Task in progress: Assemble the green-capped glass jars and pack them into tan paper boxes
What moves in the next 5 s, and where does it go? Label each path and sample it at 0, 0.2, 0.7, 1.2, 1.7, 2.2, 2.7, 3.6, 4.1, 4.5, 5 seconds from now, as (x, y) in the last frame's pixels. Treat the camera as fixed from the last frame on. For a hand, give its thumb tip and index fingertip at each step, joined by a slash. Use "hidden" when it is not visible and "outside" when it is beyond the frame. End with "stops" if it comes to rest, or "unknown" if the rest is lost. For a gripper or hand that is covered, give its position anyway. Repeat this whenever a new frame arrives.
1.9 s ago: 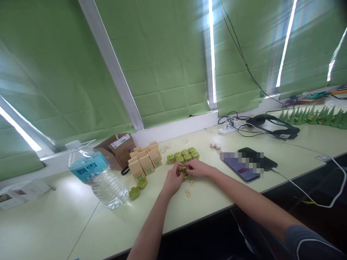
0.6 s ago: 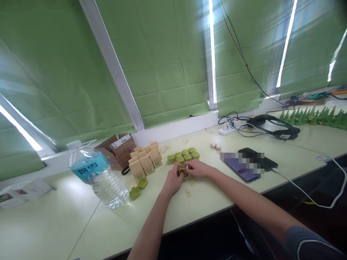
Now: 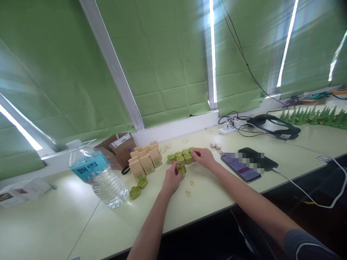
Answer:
small round pinkish-white jar: (214, 143) hidden hidden hidden (192, 161) (188, 163) (186, 161) (184, 162) (183, 162) (183, 163) (186, 159)
right hand: (192, 153)/(193, 158) (207, 145)/(205, 145) (208, 148)/(206, 146) (212, 154)/(206, 150) (190, 161)/(189, 164) (185, 166)/(183, 163) (183, 166)/(181, 160) (182, 168)/(180, 161) (183, 166)/(179, 159) (184, 165)/(180, 160) (185, 162)/(182, 157)

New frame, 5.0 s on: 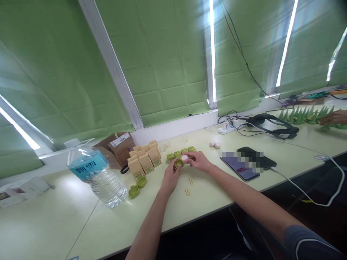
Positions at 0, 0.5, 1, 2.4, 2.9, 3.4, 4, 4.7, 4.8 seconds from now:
small round pinkish-white jar: (185, 158) (183, 158) (183, 159) (181, 161) (181, 163) (181, 165) stops
right hand: (184, 161)/(181, 157) (183, 161)/(181, 156) (184, 159)/(183, 156) (181, 164)/(179, 158) (181, 166)/(180, 161) (181, 170)/(180, 163) (181, 169)/(180, 163) (180, 169)/(182, 165) (181, 169)/(183, 165)

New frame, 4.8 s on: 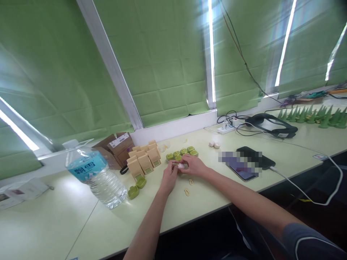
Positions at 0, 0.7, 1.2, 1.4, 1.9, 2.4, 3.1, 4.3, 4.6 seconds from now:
left hand: (176, 166)/(179, 164) (178, 164)/(179, 164) (178, 165)/(181, 165) (179, 165)/(181, 165) (178, 164)/(180, 165) (177, 163)/(179, 164) (177, 165)/(176, 161) (175, 163)/(172, 162) (173, 161)/(172, 161)

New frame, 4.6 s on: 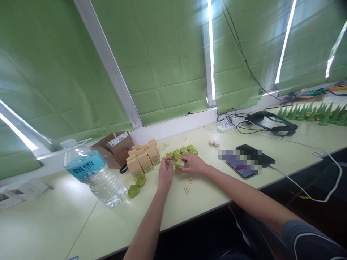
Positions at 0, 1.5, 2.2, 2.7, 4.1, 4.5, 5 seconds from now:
small round pinkish-white jar: hidden (180, 163) (177, 167) (178, 164) (178, 171) stops
left hand: (173, 160)/(171, 159) (181, 165)/(179, 161) (182, 166)/(180, 165) (181, 163)/(179, 163) (183, 169)/(180, 166) stops
right hand: (180, 169)/(182, 164) (180, 163)/(184, 167) (182, 166)/(183, 168) (182, 163)/(184, 166) (169, 153)/(168, 151) (169, 148)/(167, 145) (171, 147)/(166, 142)

